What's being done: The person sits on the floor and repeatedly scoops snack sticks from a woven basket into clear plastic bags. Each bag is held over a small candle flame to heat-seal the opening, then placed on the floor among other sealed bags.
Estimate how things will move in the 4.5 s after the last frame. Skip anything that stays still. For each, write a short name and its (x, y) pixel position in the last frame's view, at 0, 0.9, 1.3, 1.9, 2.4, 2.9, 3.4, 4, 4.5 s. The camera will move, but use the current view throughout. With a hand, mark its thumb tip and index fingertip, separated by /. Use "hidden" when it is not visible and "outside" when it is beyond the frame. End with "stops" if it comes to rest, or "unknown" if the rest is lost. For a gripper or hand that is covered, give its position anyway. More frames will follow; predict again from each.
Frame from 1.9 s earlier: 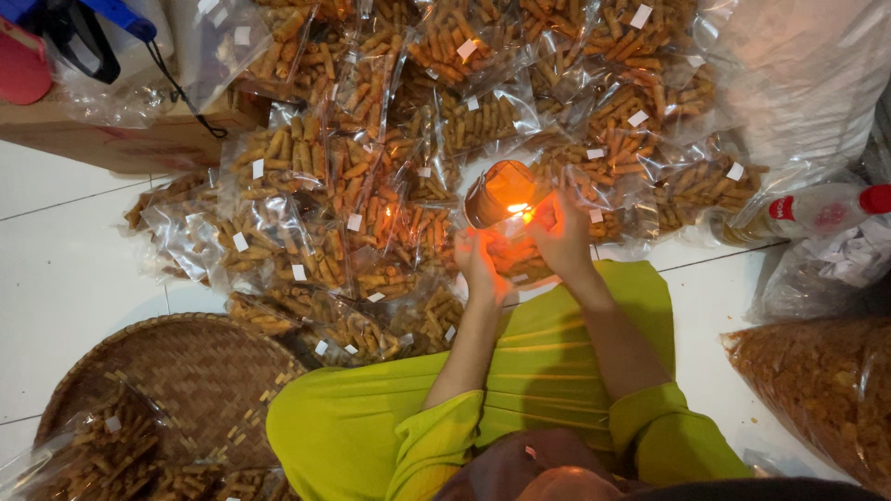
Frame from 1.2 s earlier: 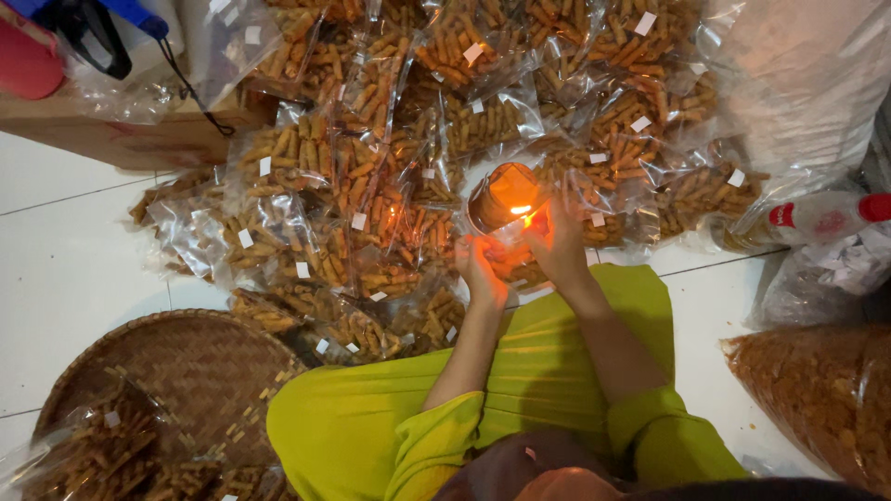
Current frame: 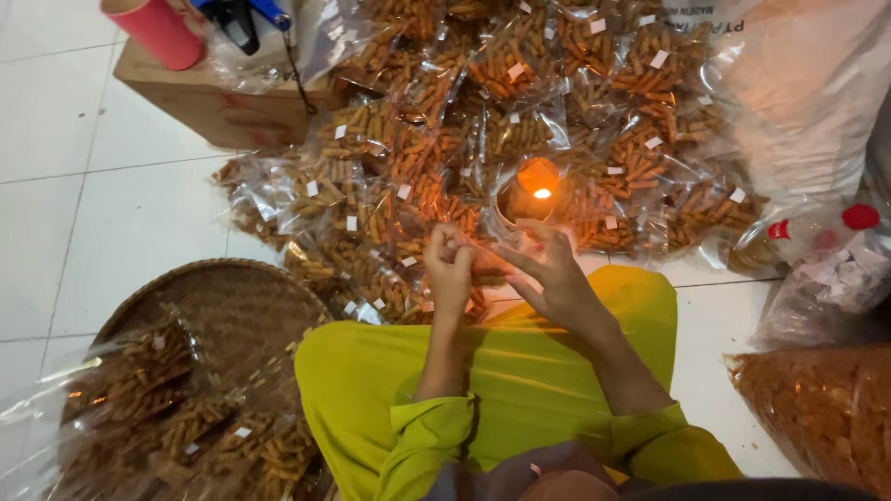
clear bag of snack sticks: (484, 264) (382, 286) stops
clear bag of snack sticks: hidden hidden hidden (460, 319) (475, 275) (495, 292) (495, 304) (507, 312) (505, 325)
left hand: (466, 249)/(461, 243) (287, 368)/(268, 368) (271, 394)/(263, 396) (431, 309)/(430, 313) (483, 289)/(471, 255) (480, 269)/(481, 262) (447, 253)/(471, 270) (459, 258)/(477, 274) (453, 286)/(458, 304)
right hand: (511, 278)/(503, 246) (497, 312)/(488, 298) (490, 316)/(478, 298) (458, 334)/(462, 280) (493, 297)/(493, 241) (520, 266)/(519, 263) (525, 241)/(532, 268) (533, 244)/(533, 260) (514, 259)/(526, 273)

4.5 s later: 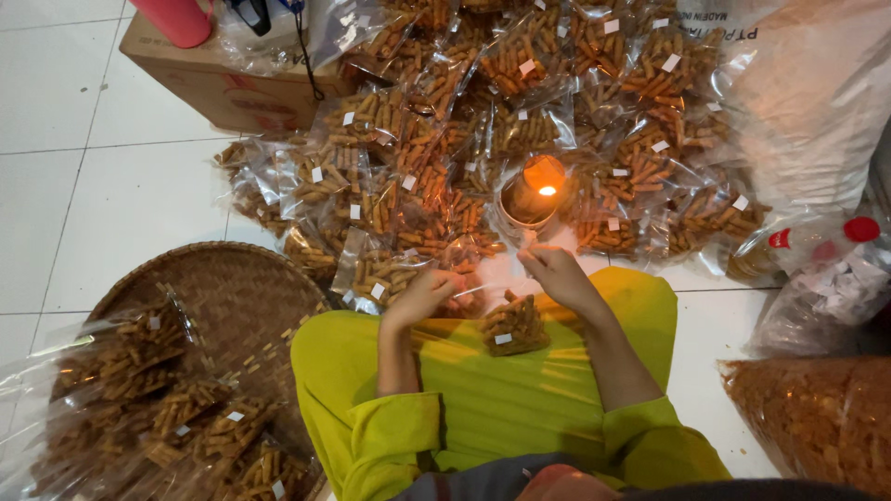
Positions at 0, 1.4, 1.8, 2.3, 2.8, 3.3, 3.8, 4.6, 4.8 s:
clear bag of snack sticks: (511, 321) (504, 330) (498, 332) (509, 318) (546, 271) (545, 252) (549, 243) (574, 232) (579, 231)
left hand: (460, 282)/(463, 299) (496, 285)/(475, 309) (485, 276)/(476, 287) (484, 287)/(475, 288) (541, 210)/(526, 226) (541, 216)/(531, 220) (538, 213)/(531, 217) (553, 202)/(546, 203) (554, 213)/(549, 214)
right hand: (522, 256)/(533, 271) (519, 267)/(534, 289) (488, 302)/(489, 279) (515, 276)/(510, 274) (572, 223)/(571, 232) (571, 213)/(566, 213) (571, 205)/(568, 206) (597, 202)/(592, 203) (602, 199)/(596, 199)

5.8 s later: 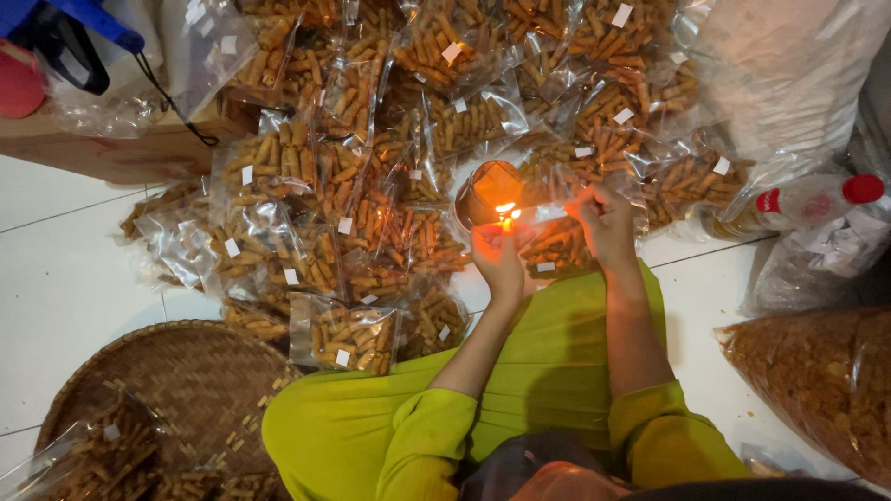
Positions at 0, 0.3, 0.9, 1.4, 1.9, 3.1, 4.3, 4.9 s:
clear bag of snack sticks: (550, 242) (553, 246) (540, 254) (522, 277) (510, 284) (510, 252) (501, 239) (507, 246)
left hand: (510, 225)/(502, 228) (511, 226)/(504, 228) (513, 244)/(508, 246) (502, 263)/(494, 262) (490, 256)/(484, 257) (481, 232)/(479, 238) (468, 224)/(467, 234) (479, 231)/(478, 235)
right hand: (571, 206)/(578, 213) (579, 215)/(588, 222) (567, 235)/(562, 218) (545, 271)/(537, 250) (521, 260)/(528, 249) (528, 225)/(530, 212) (525, 222)/(530, 201) (538, 233)/(527, 217)

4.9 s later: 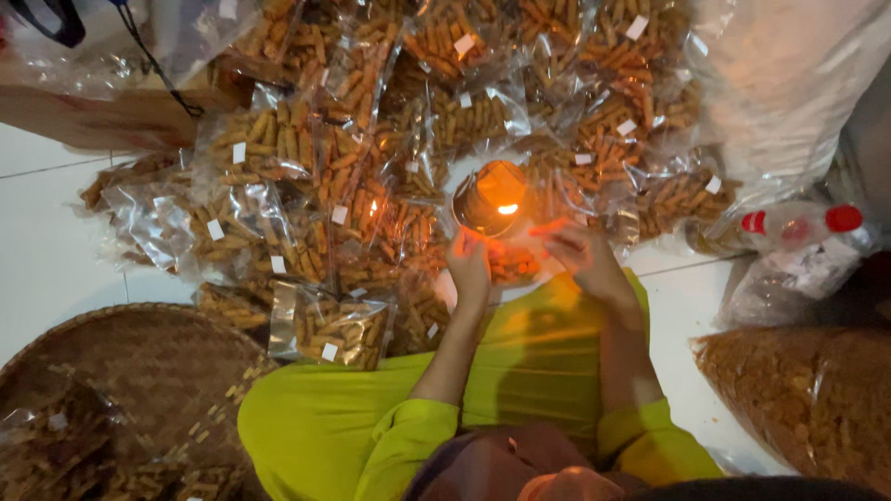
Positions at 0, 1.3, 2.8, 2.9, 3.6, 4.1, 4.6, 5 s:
clear bag of snack sticks: (512, 259) (506, 290) (257, 372) (227, 375) (248, 365) (246, 356) stops
left hand: (484, 241)/(483, 246) (480, 251)/(477, 260) (171, 404)/(153, 422) (208, 367)/(186, 376) (277, 324)/(256, 320) (231, 469)/(236, 455) outside/(154, 484) (252, 499)/(251, 500)
right hand: (545, 248)/(535, 232) (530, 298)/(513, 266) (451, 348)/(437, 328) (447, 347)/(437, 334) (462, 363)/(451, 359) (486, 353)/(480, 346) (503, 355)/(499, 340) (505, 373)/(501, 354)

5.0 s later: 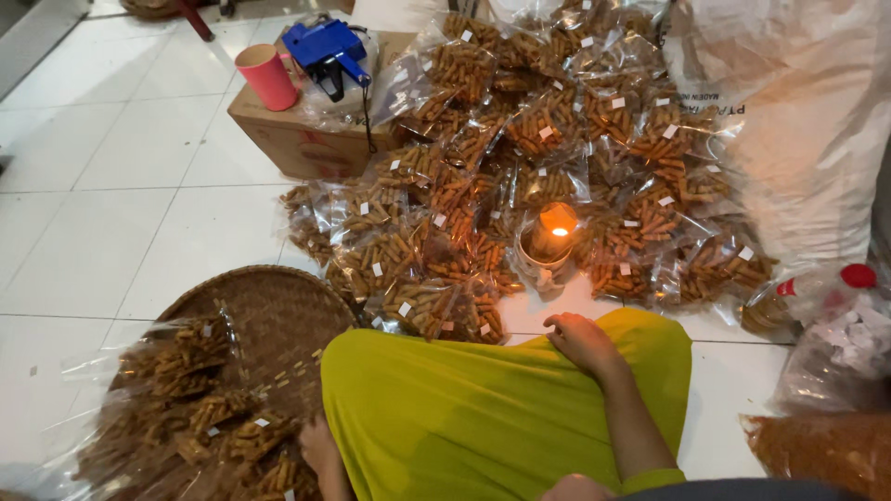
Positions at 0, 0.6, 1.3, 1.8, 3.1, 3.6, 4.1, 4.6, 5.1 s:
clear bag of snack sticks: (255, 437) (230, 465) (488, 322) (519, 334) (522, 360) (535, 347) (554, 314) (550, 305) (557, 301)
left hand: (325, 405)/(320, 415) (212, 446)/(205, 454) (472, 301)/(459, 264) (505, 292)/(505, 283) (497, 303)/(505, 307) (519, 299)/(515, 306) (561, 264)/(559, 271) (544, 261)/(538, 259) (550, 251)/(543, 251)
right hand: (549, 336)/(548, 325) (535, 339)/(533, 325) (490, 352)/(482, 320) (546, 287)/(553, 296) (522, 297)/(531, 306) (543, 297)/(541, 304) (576, 265)/(578, 275) (570, 260)/(571, 260) (576, 251)/(575, 253)

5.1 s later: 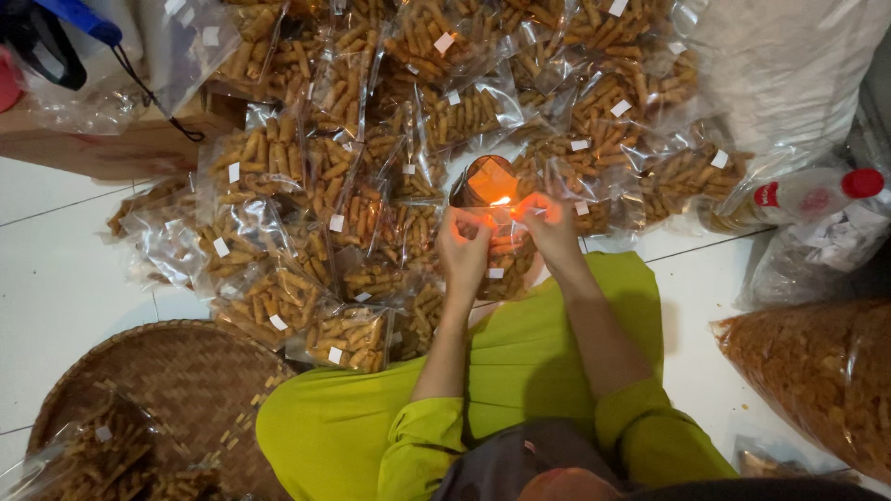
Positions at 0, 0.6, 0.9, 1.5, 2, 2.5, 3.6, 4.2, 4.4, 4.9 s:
clear bag of snack sticks: (505, 262) (517, 262) (522, 262) (531, 264) (517, 268) (516, 252) (502, 247) stops
left hand: (486, 223)/(477, 226) (491, 224)/(482, 223) (497, 225)/(486, 222) (508, 227)/(498, 225) (492, 228)/(493, 228) (496, 223)/(486, 231) (474, 221)/(469, 231) (467, 226)/(460, 239) (470, 229)/(462, 240) (475, 240)/(465, 251)
right hand: (517, 211)/(517, 214) (540, 215)/(533, 214) (544, 222)/(546, 226) (561, 244)/(568, 243) (527, 234)/(527, 229) (526, 218)/(540, 216) (524, 214)/(533, 207) (522, 218)/(527, 210) (524, 220)/(529, 213) (529, 247)/(523, 233)

